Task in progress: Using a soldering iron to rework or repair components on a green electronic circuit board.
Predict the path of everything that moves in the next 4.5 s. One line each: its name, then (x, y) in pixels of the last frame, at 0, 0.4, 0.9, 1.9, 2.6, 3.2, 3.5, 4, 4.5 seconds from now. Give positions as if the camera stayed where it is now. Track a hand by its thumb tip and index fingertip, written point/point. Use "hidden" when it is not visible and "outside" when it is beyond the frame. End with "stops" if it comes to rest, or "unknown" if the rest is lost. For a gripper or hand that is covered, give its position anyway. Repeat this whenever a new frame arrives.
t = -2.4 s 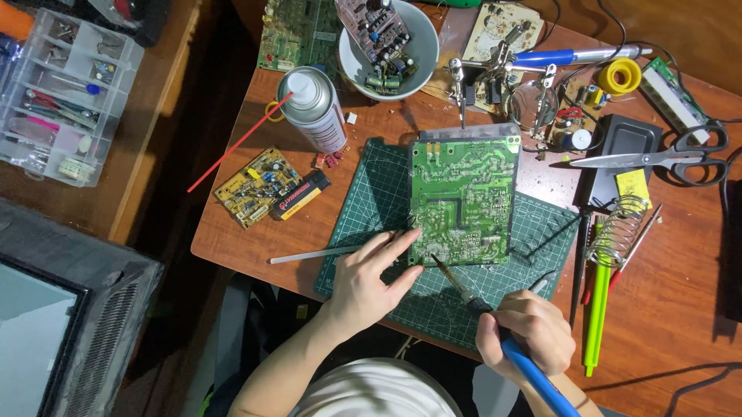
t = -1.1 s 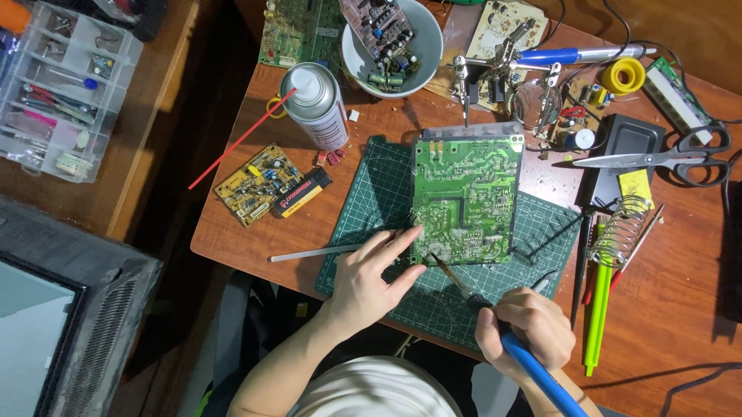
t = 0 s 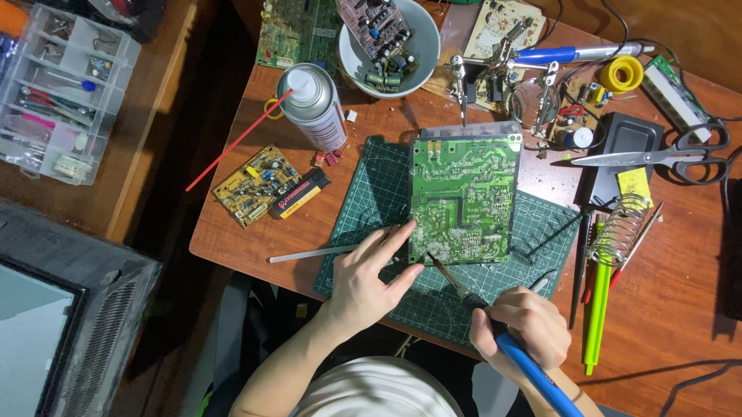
left hand: (422, 264)/(413, 223) (422, 264)/(414, 224) (423, 264)/(415, 226) (423, 265)/(414, 225) (423, 264)/(420, 226) (424, 267)/(424, 233) (424, 269)/(427, 237) (423, 268)/(427, 235) (422, 270)/(423, 230)

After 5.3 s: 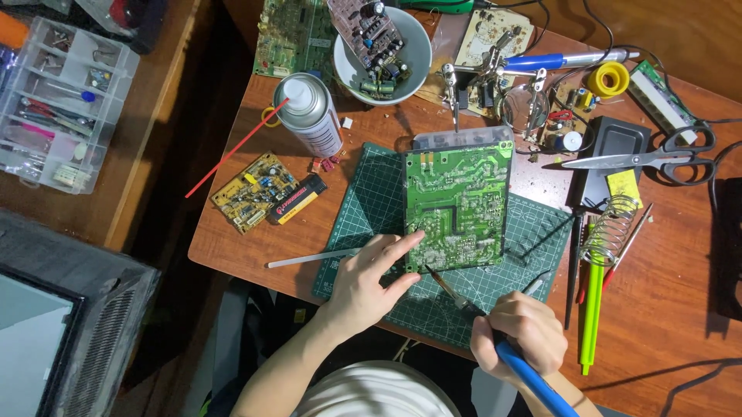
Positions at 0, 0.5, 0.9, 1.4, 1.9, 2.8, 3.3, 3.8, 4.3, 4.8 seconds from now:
blue-handled soldering iron: (502, 345) (504, 347) (505, 349) (512, 344) (545, 356) (538, 351) (540, 354) (535, 355) (545, 344) (530, 333)
black tweezers: (392, 246) (406, 238) (395, 251) (392, 254) (387, 252) (433, 307) (433, 310) (439, 308) (407, 274) (407, 268)
left hand: (419, 275)/(418, 235) (419, 274)/(416, 241) (419, 275)/(414, 234) (418, 274)/(414, 233) (420, 279)/(400, 232) (424, 308)/(425, 304) (444, 313)/(428, 323) (440, 315)/(442, 312) (398, 279)/(402, 269) (399, 272)/(407, 261)
right hand: (480, 316)/(485, 328) (480, 315)/(486, 330) (482, 315)/(488, 330) (486, 313)/(496, 320) (566, 395)/(523, 335) (535, 361)/(535, 337) (528, 343)/(529, 335) (523, 345)/(522, 334) (527, 358)/(551, 323) (507, 334)/(527, 312)

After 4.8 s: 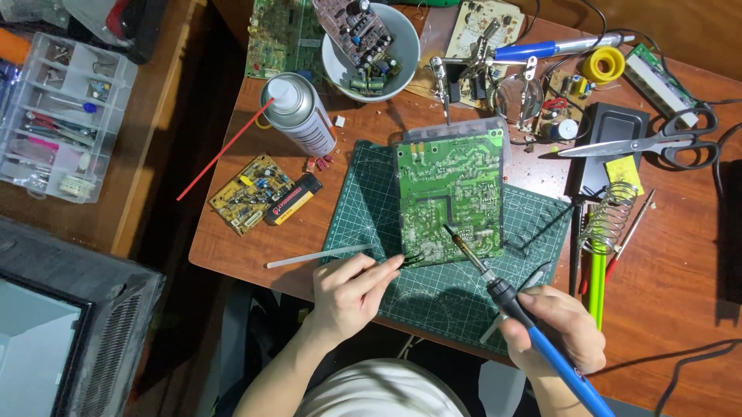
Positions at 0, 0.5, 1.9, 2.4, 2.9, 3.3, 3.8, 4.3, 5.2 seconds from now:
blue-handled soldering iron: (527, 324) (526, 334) (521, 334) (516, 335) (513, 333) stops
right hand: (504, 326)/(525, 303) (511, 304)/(513, 321) (502, 305)/(504, 322) (493, 301)/(499, 322) (490, 298)/(498, 320) (487, 299)/(493, 317) (483, 301)/(486, 315) (482, 302)/(485, 316) (488, 302)/(491, 319)

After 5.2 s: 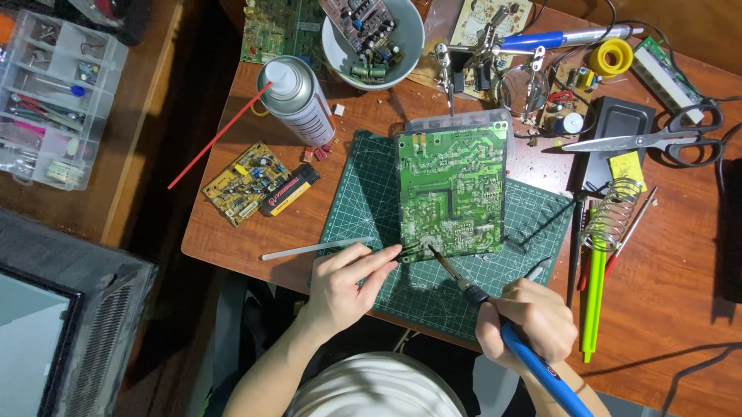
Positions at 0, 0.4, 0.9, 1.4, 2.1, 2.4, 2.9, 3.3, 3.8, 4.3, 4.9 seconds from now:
black tweezers: (400, 254) (400, 253) (399, 253) (399, 253) (396, 252) (364, 256) (365, 235) (376, 230) (385, 219) (393, 228) (394, 228)
left hand: (394, 264)/(398, 246) (394, 262)/(398, 244) (392, 263)/(398, 245) (394, 262)/(397, 246) (389, 261)/(394, 245) (376, 256)/(388, 236) (355, 257)/(383, 237) (405, 265)/(393, 222) (418, 261)/(400, 204) (418, 266)/(411, 215) (419, 266)/(413, 214)

